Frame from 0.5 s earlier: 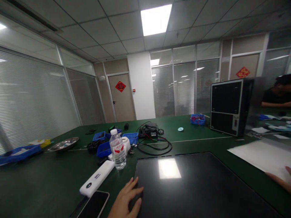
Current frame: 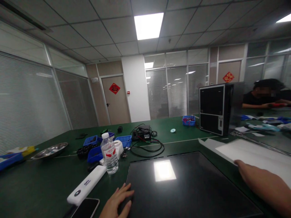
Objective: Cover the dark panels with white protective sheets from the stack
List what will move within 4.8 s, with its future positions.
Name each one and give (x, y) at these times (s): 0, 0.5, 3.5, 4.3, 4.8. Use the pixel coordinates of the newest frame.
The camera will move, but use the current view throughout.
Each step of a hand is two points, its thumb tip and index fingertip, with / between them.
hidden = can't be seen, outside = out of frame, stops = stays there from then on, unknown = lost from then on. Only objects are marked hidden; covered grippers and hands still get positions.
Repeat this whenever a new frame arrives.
translucent film sheet: hidden (193, 186) (134, 190) hidden hidden
translucent film sheet: hidden hidden (183, 189) (174, 190) (173, 188)
translucent film sheet: hidden hidden (247, 169) (247, 169) (231, 177)

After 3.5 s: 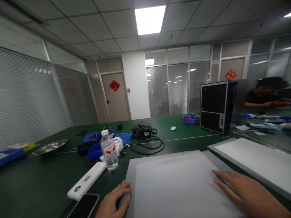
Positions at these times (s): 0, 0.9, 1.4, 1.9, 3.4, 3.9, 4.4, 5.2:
opaque white sheet: (259, 159) (259, 159) (259, 159) (259, 159) (259, 159) (277, 164) (255, 167) (183, 186)
translucent film sheet: (182, 185) (173, 185) (172, 183) (172, 183) hidden hidden hidden hidden
translucent film sheet: (248, 167) (248, 167) (232, 174) (215, 183) (172, 183) stops
right hand: (216, 185)/(211, 175) (215, 198)/(203, 178) unknown

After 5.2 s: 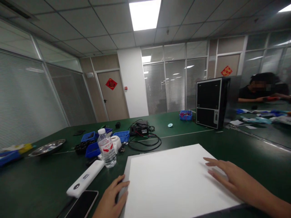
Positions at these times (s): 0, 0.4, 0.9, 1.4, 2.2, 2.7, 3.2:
left hand: (124, 191)/(129, 184) (125, 193)/(129, 183) (126, 195)/(129, 183) (125, 194)/(130, 183) (126, 192)/(130, 182) (125, 197)/(131, 183) (133, 216)/(136, 188)
right hand: (212, 175)/(205, 163) (211, 178)/(204, 171) (210, 181)/(203, 173) (206, 187)/(200, 175) (208, 189)/(202, 180) (207, 188)/(198, 177) (212, 169)/(211, 164)

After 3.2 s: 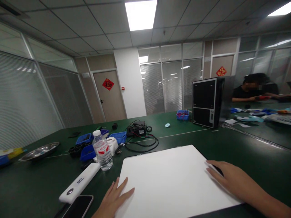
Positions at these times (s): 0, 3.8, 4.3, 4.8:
opaque white sheet: (166, 179) (289, 154) (275, 150) (258, 157)

